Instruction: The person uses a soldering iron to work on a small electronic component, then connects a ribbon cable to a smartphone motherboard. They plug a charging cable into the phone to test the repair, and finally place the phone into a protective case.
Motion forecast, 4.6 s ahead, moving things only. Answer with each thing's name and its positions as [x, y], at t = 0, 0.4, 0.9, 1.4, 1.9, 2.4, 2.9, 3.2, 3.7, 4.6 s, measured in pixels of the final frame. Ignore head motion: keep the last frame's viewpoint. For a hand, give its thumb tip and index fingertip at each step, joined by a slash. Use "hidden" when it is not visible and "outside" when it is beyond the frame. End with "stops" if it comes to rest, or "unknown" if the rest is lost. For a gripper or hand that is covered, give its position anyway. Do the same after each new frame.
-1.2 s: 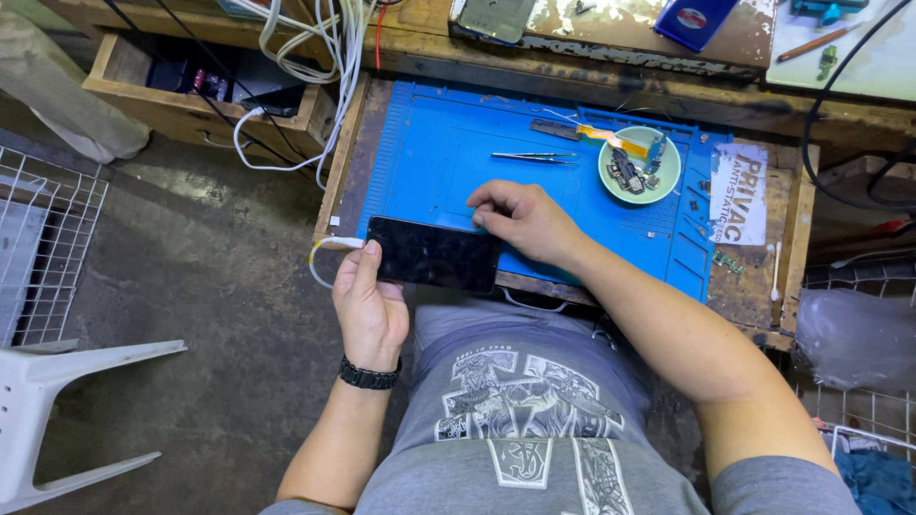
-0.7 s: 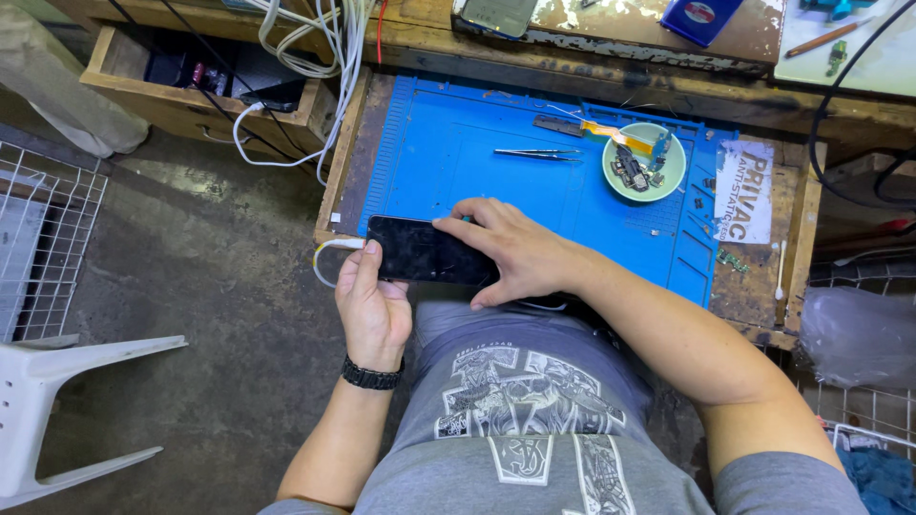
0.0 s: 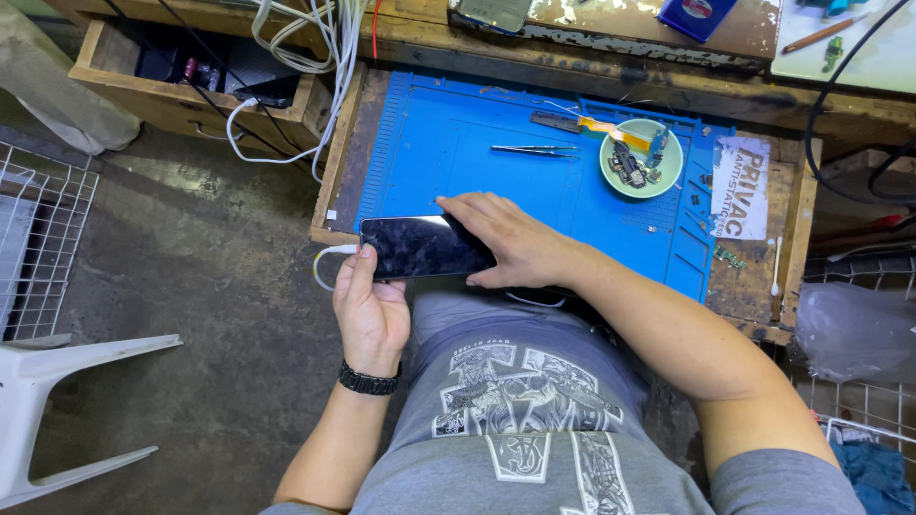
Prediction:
black smartphone: [426, 246] [436, 243] [439, 243] [439, 245] [436, 248] [430, 238] [428, 224] [433, 211] [414, 203] [452, 217]
white charging cable with yellow tape: [323, 253] [333, 260] [352, 267] [333, 270] [329, 271] [315, 259] [298, 227] [316, 199] [302, 185] [329, 265]
left hand: [364, 250]/[368, 249] [357, 257]/[373, 244] [361, 257]/[379, 247] [356, 255]/[368, 255] [369, 252]/[378, 252] [373, 245]/[367, 241] [382, 223]/[372, 216] [401, 203]/[392, 204] [383, 189]/[372, 193] [407, 246]/[399, 235]
right hand: [474, 286]/[438, 199] [484, 275]/[446, 197] [484, 274]/[446, 201] [484, 274]/[446, 204] [483, 278]/[447, 206] [475, 270]/[447, 193] [466, 270]/[451, 183] [471, 261]/[465, 167] [480, 235]/[474, 156] [485, 218]/[485, 195]

